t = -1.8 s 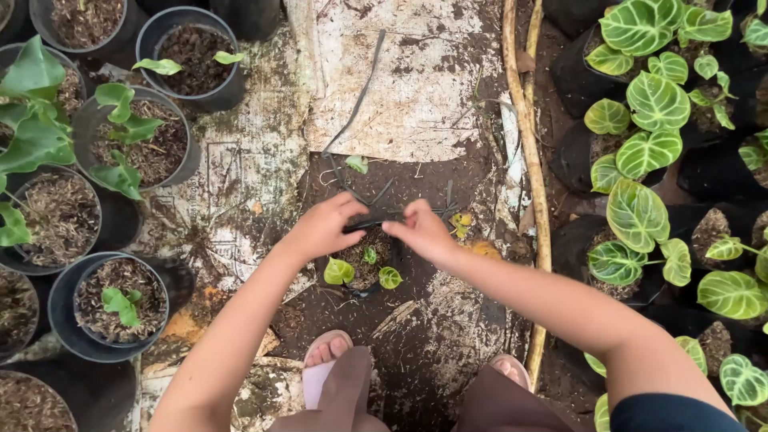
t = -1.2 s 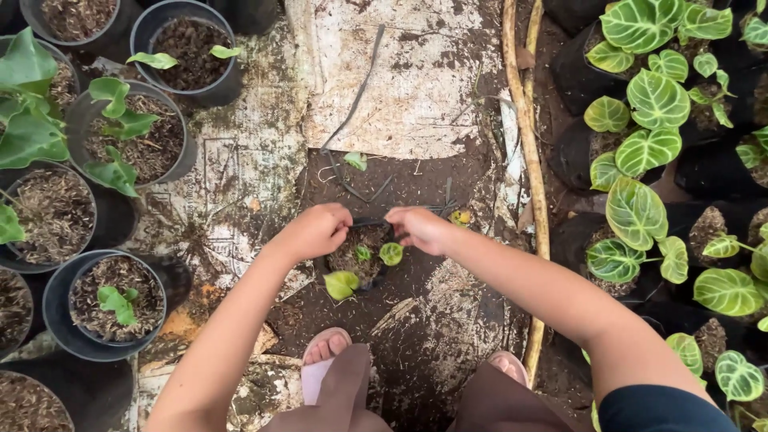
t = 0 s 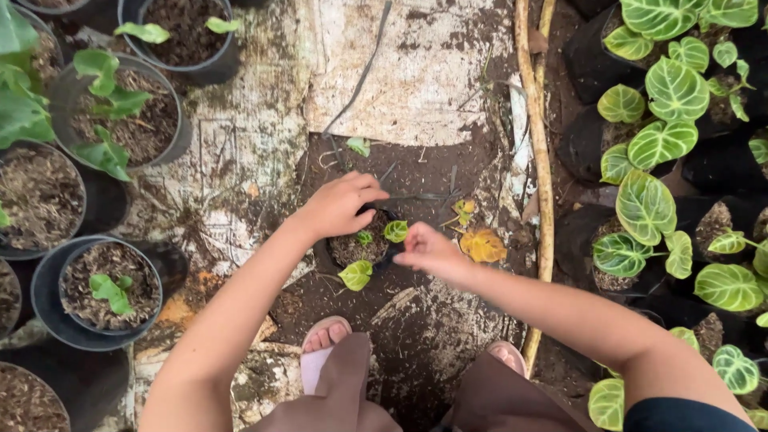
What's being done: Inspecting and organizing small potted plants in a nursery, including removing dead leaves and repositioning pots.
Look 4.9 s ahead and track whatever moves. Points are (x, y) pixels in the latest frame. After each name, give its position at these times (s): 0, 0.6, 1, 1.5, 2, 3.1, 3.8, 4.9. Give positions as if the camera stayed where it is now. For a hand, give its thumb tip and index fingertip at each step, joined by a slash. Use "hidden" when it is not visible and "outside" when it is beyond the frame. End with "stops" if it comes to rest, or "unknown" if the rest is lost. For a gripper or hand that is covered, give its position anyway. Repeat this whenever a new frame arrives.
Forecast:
left hand: (373, 214)/(382, 200) (359, 205)/(366, 207) (378, 207)/(379, 208) (373, 208)/(379, 203) (372, 206)/(367, 205) (352, 199)/(360, 192) (338, 257)/(332, 245) (349, 278)/(350, 269)
right hand: (396, 258)/(405, 242) (401, 235)/(401, 234) (395, 233)/(395, 228) (396, 216)/(392, 225) (389, 224)/(388, 225) (387, 233)/(397, 226) (392, 231)/(396, 227) (399, 245)/(394, 245)

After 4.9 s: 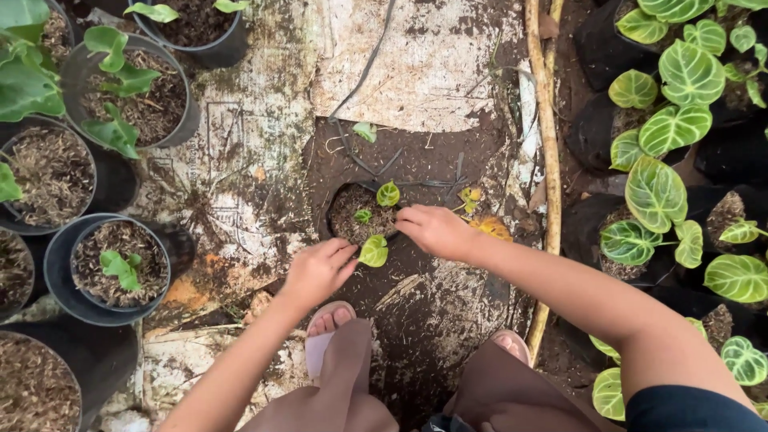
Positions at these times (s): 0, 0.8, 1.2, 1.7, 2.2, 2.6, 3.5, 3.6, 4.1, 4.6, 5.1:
black polybag with three-leaf seedling: (362, 217) (363, 220) (368, 225) (371, 224) (375, 227) (371, 225) (366, 226) stops
left hand: (354, 261)/(355, 252) (354, 263)/(354, 259) (348, 226)/(364, 205) (352, 228)/(367, 203) (361, 225)/(379, 203) (345, 220)/(368, 198) (342, 247)/(349, 225) (338, 242)/(342, 227) (358, 271)/(355, 258) (347, 261)/(342, 236) (354, 267)/(344, 235)
right hand: (405, 229)/(400, 229) (398, 247)/(399, 241) (395, 231)/(397, 224) (391, 240)/(397, 221) (390, 244)/(398, 209) (389, 242)/(383, 199) (399, 229)/(400, 229) (397, 231)/(396, 226) (391, 259)/(389, 246) (397, 256)/(390, 240) (394, 263)/(383, 241)

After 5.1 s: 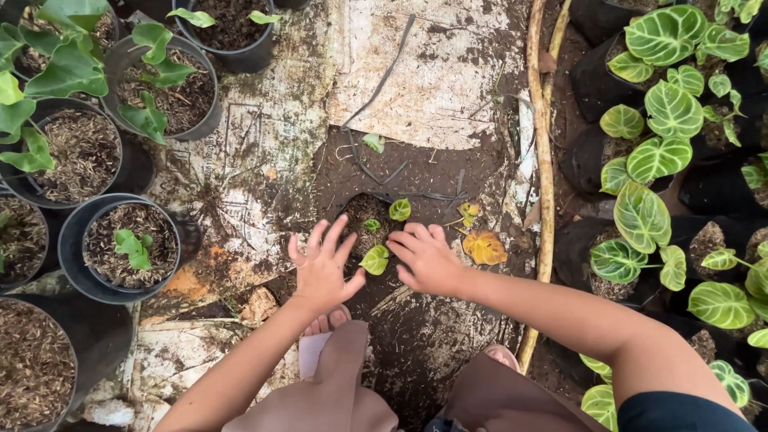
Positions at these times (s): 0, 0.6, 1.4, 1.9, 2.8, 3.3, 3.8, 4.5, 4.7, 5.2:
black polybag with three-leaf seedling: (371, 226) (372, 226) (370, 227) (370, 228) (368, 228) (370, 229) (374, 232) (378, 229) (376, 229) (497, 215)
left hand: (359, 265)/(353, 235) (350, 238)/(368, 208) (345, 245)/(354, 214) (348, 262)/(350, 236) (340, 240)/(340, 242) (339, 236)/(330, 229) (339, 230)/(346, 225) (373, 198)/(374, 183) (350, 219)/(347, 213) (460, 202)/(462, 200)
right hand: (399, 264)/(389, 243) (406, 252)/(387, 230) (408, 250)/(394, 239) (408, 255)/(390, 243) (408, 241)/(404, 237) (402, 239)/(415, 247) (409, 229)/(417, 229) (405, 237)/(412, 227) (412, 233)/(411, 231) (548, 217)/(549, 208)

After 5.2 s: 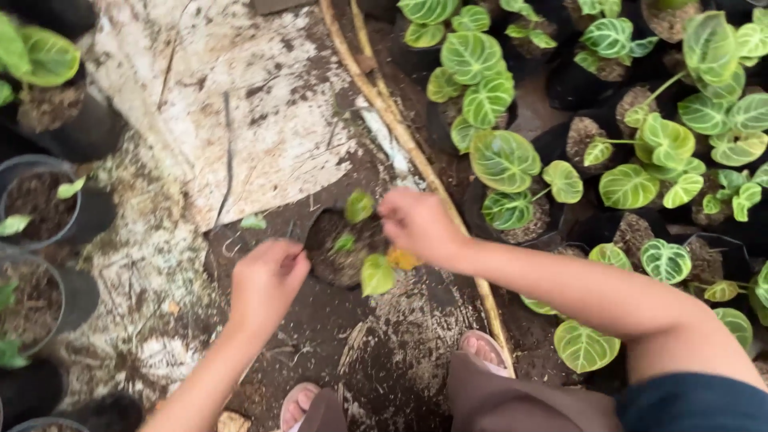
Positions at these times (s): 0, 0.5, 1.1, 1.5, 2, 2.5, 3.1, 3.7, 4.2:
black polybag with three-leaf seedling: (344, 246) (601, 65) (575, 74) (568, 95) (555, 94) (554, 91) (548, 90) (542, 104) (542, 104)
left hand: (305, 255)/(305, 253) (546, 56)/(548, 62) (532, 68)/(535, 73) (523, 95)/(534, 77) (541, 130)/(539, 121) (530, 117)/(524, 126) (522, 112)/(523, 115) (524, 140)/(510, 150) (263, 321)/(267, 314)
right hand: (386, 224)/(381, 217) (660, 52)/(659, 50) (619, 62)/(620, 60) (614, 85)/(605, 80) (574, 99)/(591, 89) (574, 103)/(589, 89) (583, 96)/(596, 74) (613, 83)/(607, 80) (463, 175)/(460, 170)

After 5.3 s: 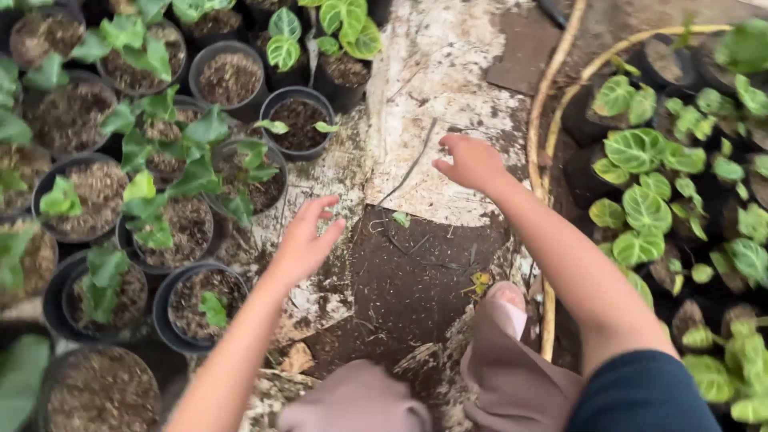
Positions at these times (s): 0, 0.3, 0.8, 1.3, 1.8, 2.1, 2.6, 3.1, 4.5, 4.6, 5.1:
black polybag with single-leaf seedling: (344, 76) (344, 76) (344, 76) (348, 78) (409, 107) (464, 146) (473, 175) stops
left hand: (343, 219)/(339, 198) (379, 224)/(368, 212) (343, 186)/(331, 185) (350, 91)/(341, 94) (386, 100)/(377, 90) (461, 145)/(429, 146) (457, 176)/(460, 169) (457, 177)/(454, 167) (473, 173)/(460, 156) stops
right hand: (434, 164)/(438, 146) (414, 117)/(416, 102) (400, 83)/(395, 70) (372, 78)/(371, 70) (431, 121)/(431, 100) (475, 168)/(485, 144) (489, 179)/(483, 156) (494, 178)/(489, 158) (470, 180)/(478, 160) (471, 178)/(474, 155) (484, 181)/(479, 159)

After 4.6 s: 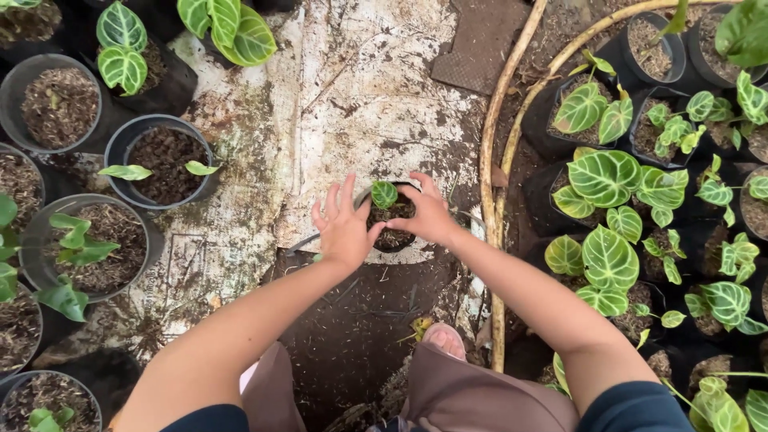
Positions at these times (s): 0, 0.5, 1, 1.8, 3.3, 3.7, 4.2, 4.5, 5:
black polybag with single-leaf seedling: (391, 220) (392, 219) (387, 215) (390, 220) (390, 215) (391, 216) (385, 213) (371, 215) (373, 208)
left hand: (383, 223)/(369, 202) (381, 226)/(369, 201) (382, 238)/(368, 202) (385, 226)/(366, 212) (372, 188)/(381, 182) (386, 185)/(397, 180) (371, 184)/(370, 186) (344, 218)/(343, 213) (357, 190)/(359, 180)
right hand: (386, 225)/(394, 191) (402, 228)/(398, 197) (397, 232)/(403, 202) (407, 216)/(414, 212) (406, 181)/(405, 171) (406, 176)/(405, 168) (414, 206)/(412, 194) (379, 179)/(377, 180) (370, 175)/(387, 160)

